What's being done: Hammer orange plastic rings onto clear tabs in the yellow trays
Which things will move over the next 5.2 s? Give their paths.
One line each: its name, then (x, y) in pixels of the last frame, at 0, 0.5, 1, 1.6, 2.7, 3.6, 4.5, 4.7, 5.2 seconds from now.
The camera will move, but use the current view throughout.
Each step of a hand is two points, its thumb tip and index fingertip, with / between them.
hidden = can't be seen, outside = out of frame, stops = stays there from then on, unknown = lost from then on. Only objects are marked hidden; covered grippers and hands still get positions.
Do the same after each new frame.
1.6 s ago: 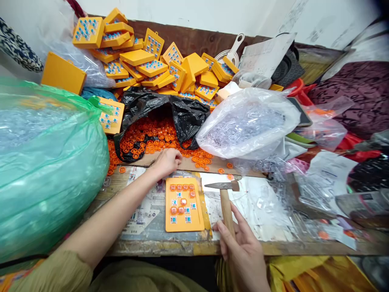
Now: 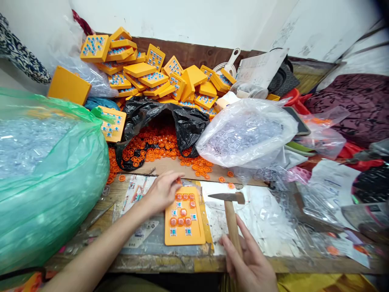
wooden-handled hammer: (232, 225) (231, 230) (230, 235) (237, 221) (239, 223) hidden (234, 221) (244, 220) (219, 231)
orange plastic ring: (179, 180) (173, 233) stops
left hand: (178, 185)/(184, 179) (170, 234)/(175, 210) (172, 208)/(174, 197) (182, 168)/(187, 169) (221, 157)/(220, 155) unknown

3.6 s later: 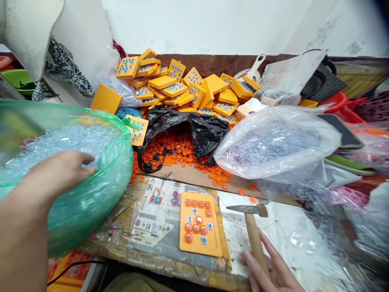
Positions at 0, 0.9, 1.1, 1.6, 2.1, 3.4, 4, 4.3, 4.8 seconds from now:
wooden-handled hammer: hidden (255, 239) (267, 240) (237, 247) (225, 246) (297, 258) (260, 238) (225, 222) (227, 227)

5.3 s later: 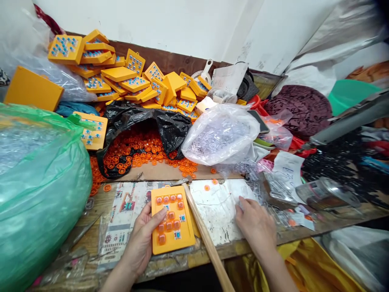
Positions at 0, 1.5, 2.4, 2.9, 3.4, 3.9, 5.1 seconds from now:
yellow tray: (171, 219) (173, 221) (188, 225) (184, 222) (184, 221) (181, 206) (173, 216)
left hand: (169, 209)/(165, 198) (166, 209)/(165, 199) (184, 208)/(182, 199) (187, 213)/(175, 199) (180, 207)/(174, 199) (197, 229)/(173, 191) (184, 227)/(166, 201)
right hand: (240, 203)/(235, 196) (233, 200)/(231, 192) (189, 217)/(183, 215) (190, 213)/(192, 192) (241, 196)/(236, 194) (199, 224)/(197, 215) unknown

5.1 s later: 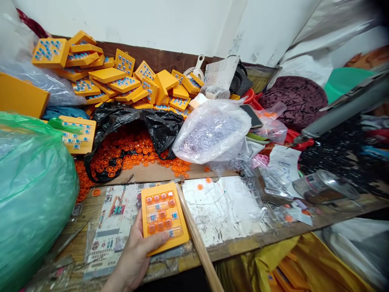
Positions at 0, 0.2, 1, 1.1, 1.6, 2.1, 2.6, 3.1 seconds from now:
yellow tray: (163, 217) (167, 220) (165, 221) (164, 219) (166, 217) (165, 226) (112, 230) (109, 226)
clear plastic cover: hidden hidden (209, 146) (192, 191) (178, 218) (173, 228) hidden hidden
left hand: (171, 229)/(157, 202) (174, 232)/(158, 203) (173, 234)/(157, 203) (172, 232)/(156, 202) (175, 233)/(149, 204) (167, 244)/(143, 210) (118, 230)/(107, 209) (117, 242)/(110, 215)

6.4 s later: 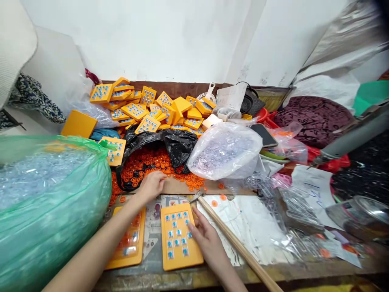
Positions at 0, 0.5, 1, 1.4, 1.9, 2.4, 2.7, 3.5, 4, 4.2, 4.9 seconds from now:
wooden-handled hammer: (222, 227) (209, 212) (221, 211) (190, 223) (209, 227) (212, 228) (212, 230) (199, 224) (205, 228) (214, 225) (201, 226)
orange plastic ring: hidden hidden hidden hidden hidden hidden (163, 183) (176, 212) stops
left hand: (163, 179)/(167, 179) (167, 184)/(171, 186) (165, 215)/(172, 201) (168, 215)/(171, 197) (169, 211)/(170, 195) (162, 176)/(165, 174) (163, 181)/(167, 183) (175, 213)/(176, 200) (169, 196)/(171, 190) (174, 178)/(173, 179) (181, 215)/(180, 197)
right hand: (190, 221)/(189, 206) (204, 219)/(201, 209) (215, 217)/(215, 207) (203, 237)/(190, 214) (205, 236)/(203, 215) (204, 240)/(211, 223) (203, 240)/(210, 222) (207, 239)/(197, 217) (206, 236)/(203, 219) (210, 229)/(215, 217) (213, 245)/(204, 222)

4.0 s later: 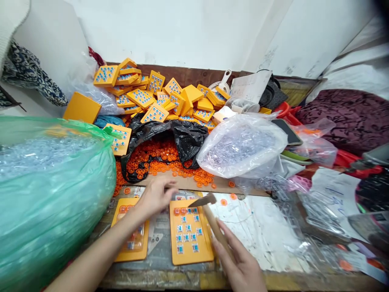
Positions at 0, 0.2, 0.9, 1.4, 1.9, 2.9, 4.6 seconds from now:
wooden-handled hammer: (216, 229) (224, 226) (212, 227) (217, 234) (222, 232) (232, 228) (235, 234)
orange plastic ring: hidden hidden hidden hidden (189, 177) (195, 210) (195, 210)
left hand: (177, 192)/(179, 186) (182, 173)/(180, 174) (189, 212)/(189, 193) (189, 209)/(188, 191) (185, 183)/(190, 181) (192, 191)/(193, 187) (178, 171)/(179, 173)
right hand: (218, 238)/(213, 219) (222, 231)/(225, 217) (225, 249)/(218, 224) (220, 246)/(217, 226) unknown

